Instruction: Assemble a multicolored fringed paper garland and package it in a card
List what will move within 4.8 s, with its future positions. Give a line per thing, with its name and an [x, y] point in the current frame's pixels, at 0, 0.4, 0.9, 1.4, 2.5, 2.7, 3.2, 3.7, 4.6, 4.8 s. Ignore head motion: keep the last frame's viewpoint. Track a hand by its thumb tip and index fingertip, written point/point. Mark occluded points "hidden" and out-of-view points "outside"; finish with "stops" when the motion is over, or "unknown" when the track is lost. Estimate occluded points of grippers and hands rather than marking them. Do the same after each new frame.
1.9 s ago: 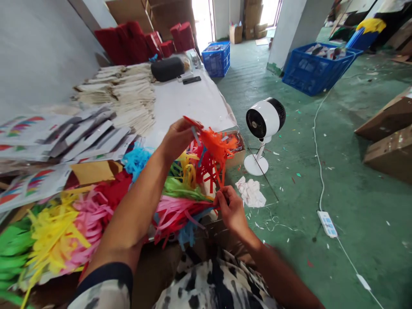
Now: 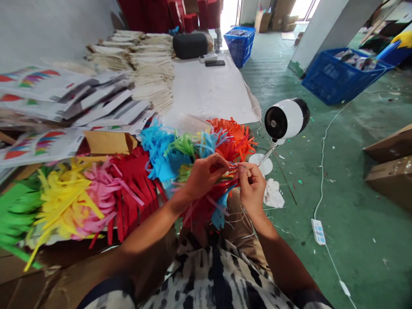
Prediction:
orange paper tassel: [220, 176] [217, 170] [231, 176] [226, 175] [222, 172] [222, 173] [221, 173] [222, 175] [225, 177] [225, 178]
left hand: [231, 169]/[229, 169] [211, 149]/[213, 140] [235, 172]/[234, 171] [237, 172]/[232, 169] [231, 166]/[224, 166] [230, 167]/[225, 167] [228, 166]/[225, 167] [230, 170]/[226, 169] [234, 168]/[232, 169] [238, 167]/[232, 169]

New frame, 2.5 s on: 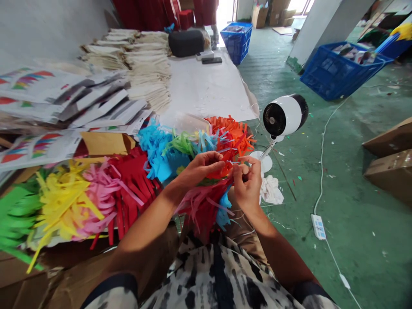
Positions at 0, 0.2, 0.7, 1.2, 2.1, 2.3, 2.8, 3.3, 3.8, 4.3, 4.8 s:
multicolored fringed paper garland: [207, 197] [207, 198] [209, 199] [209, 200] [212, 200] [212, 201] [213, 205] [213, 203] [212, 200] [213, 204] [214, 205]
orange paper tassel: [220, 170] [220, 171] [219, 171] [220, 173] [223, 175] [223, 176] [227, 179] [216, 178] [212, 177] [208, 177] hidden
light blue paper tassel: [207, 142] [207, 142] [207, 142] [207, 142] [207, 142] [207, 142] [207, 142] [207, 142] [204, 148] [225, 155] [226, 158]
left hand: [229, 164]/[223, 165] [228, 165]/[223, 165] [226, 164]/[224, 165] [228, 167]/[225, 167] [232, 166]/[230, 166] [236, 165]/[231, 167] [232, 166]/[230, 166] [217, 167]/[216, 172] [196, 157]/[193, 151] [218, 154]/[213, 151] [224, 157]/[222, 153]
right hand: [236, 166]/[240, 161] [234, 167]/[239, 161] [233, 167]/[237, 161] [232, 167]/[235, 161] [236, 169]/[239, 159] [235, 169]/[238, 160] [232, 169]/[232, 172] [243, 168]/[242, 175] [244, 169]/[243, 175] [229, 175]/[226, 175] [228, 172]/[225, 174]

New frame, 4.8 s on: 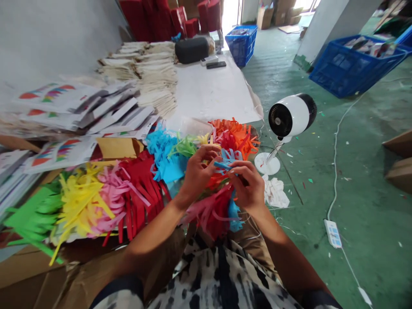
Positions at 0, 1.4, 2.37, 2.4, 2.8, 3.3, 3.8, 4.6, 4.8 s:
multicolored fringed paper garland: [216, 208] [221, 211] [219, 212] [219, 212] [219, 212] [220, 211] [219, 210] [224, 220] [222, 220]
light blue paper tassel: [225, 161] [223, 163] [221, 168] [221, 168] [219, 170] [219, 171] [224, 172] [206, 200] [197, 200]
left hand: [226, 160]/[224, 156] [227, 160]/[226, 159] [227, 163]/[228, 163] [227, 163]/[228, 163] [228, 167]/[228, 165] [232, 166]/[227, 172] [228, 160]/[229, 163] [209, 210]/[202, 206] [190, 205]/[191, 196]
right hand: [230, 174]/[227, 176] [228, 169]/[229, 171] [223, 174]/[227, 178] [223, 174]/[226, 178] [225, 173]/[225, 176] [224, 176]/[226, 178] [228, 173]/[230, 168] [241, 202]/[240, 204] [244, 200]/[244, 203]

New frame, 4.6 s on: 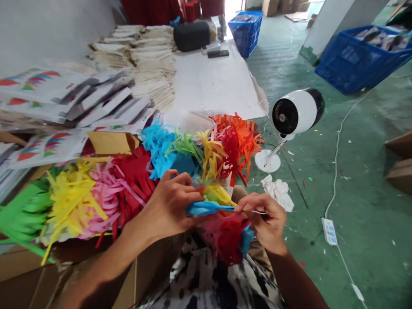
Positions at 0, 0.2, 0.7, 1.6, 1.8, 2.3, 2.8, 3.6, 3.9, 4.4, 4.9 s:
multicolored fringed paper garland: [225, 227] [224, 228] [225, 222] [234, 205] [234, 205] [233, 207] [232, 208] [235, 211] [235, 211] [238, 214] [233, 225]
light blue paper tassel: [206, 208] [196, 209] [213, 194] hidden hidden hidden hidden hidden hidden hidden [222, 214]
red paper tassel: [229, 148] [229, 148] [231, 144] [242, 164] [242, 164] [239, 165] [241, 164] [242, 166] [239, 169] [241, 178] [224, 201]
left hand: [209, 214]/[201, 210] [189, 209]/[189, 199] [244, 166]/[240, 169] [251, 166]/[254, 162] [250, 167]/[254, 163] [250, 168]/[248, 165] [249, 167]/[239, 165] [242, 166]/[240, 168] [249, 164]/[245, 164] [247, 166]/[249, 166] [222, 209]/[211, 210]
right hand: [245, 210]/[244, 212] [249, 208]/[249, 211] [243, 188]/[239, 191] [258, 166]/[256, 166] [257, 166]/[254, 167] [254, 168]/[251, 168] [249, 167]/[248, 167] [240, 171]/[240, 174] [240, 172]/[241, 175] [245, 171]/[245, 173] [264, 185]/[261, 190]

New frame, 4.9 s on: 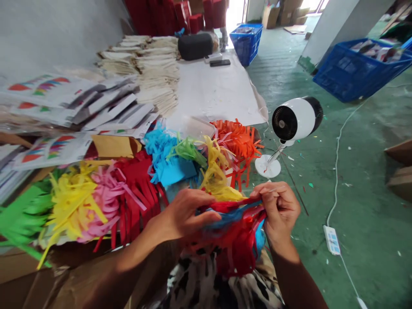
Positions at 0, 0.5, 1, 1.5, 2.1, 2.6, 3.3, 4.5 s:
multicolored fringed paper garland: [233, 230] [225, 221] [226, 214] [228, 213] [225, 214] [228, 221] [228, 218] [228, 215]
light blue paper tassel: [222, 219] [205, 221] [206, 212] [207, 211] stops
red paper tassel: [224, 206] [211, 202] [210, 195] [211, 194] hidden hidden hidden hidden
pink paper tassel: hidden [219, 151] [219, 151] [224, 162] [241, 163] [234, 173] [241, 168] [239, 168]
yellow paper tassel: [215, 163] [213, 161] [199, 159] [202, 154] stops
left hand: [222, 214]/[211, 215] [218, 167]/[220, 163] [203, 149]/[200, 159] [223, 163]/[221, 167] [250, 156]/[242, 159] [248, 164]/[246, 164] [248, 166]/[243, 165] [237, 156]/[238, 156]
right hand: [264, 190]/[260, 195] [252, 189]/[251, 194] [250, 182]/[250, 186] [252, 181]/[252, 185] [248, 169]/[245, 170] [242, 171]/[241, 173] [241, 169]/[240, 172] [239, 170]/[237, 174]

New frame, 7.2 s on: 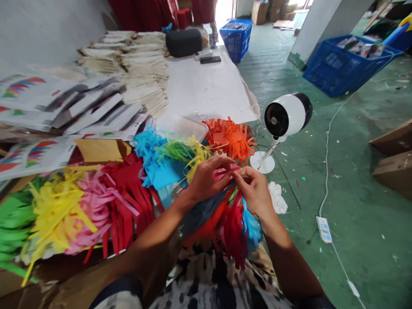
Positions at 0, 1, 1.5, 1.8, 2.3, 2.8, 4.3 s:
multicolored fringed paper garland: [227, 216] [227, 216] [226, 216] [223, 206] [220, 190] [220, 192] [222, 194]
light blue paper tassel: [203, 213] [203, 213] [203, 213] [201, 201] [201, 195] [204, 194] [208, 190]
pink paper tassel: [227, 173] [227, 174] [228, 173] [228, 158] [220, 154] [212, 166] [214, 165]
yellow paper tassel: [196, 155] [196, 155] [196, 155] [196, 155] [195, 155] [195, 155] [187, 139]
left hand: [234, 172]/[236, 164] [234, 170]/[236, 158] [235, 165]/[232, 167] [227, 144]/[226, 145] [214, 138]/[215, 134] [191, 173]/[198, 173] [185, 123]/[193, 113]
right hand: [232, 173]/[233, 178] [233, 172]/[234, 178] [231, 171]/[233, 178] [226, 159]/[229, 156] [232, 144]/[230, 146] [238, 147]/[238, 150] [241, 150]/[238, 154]

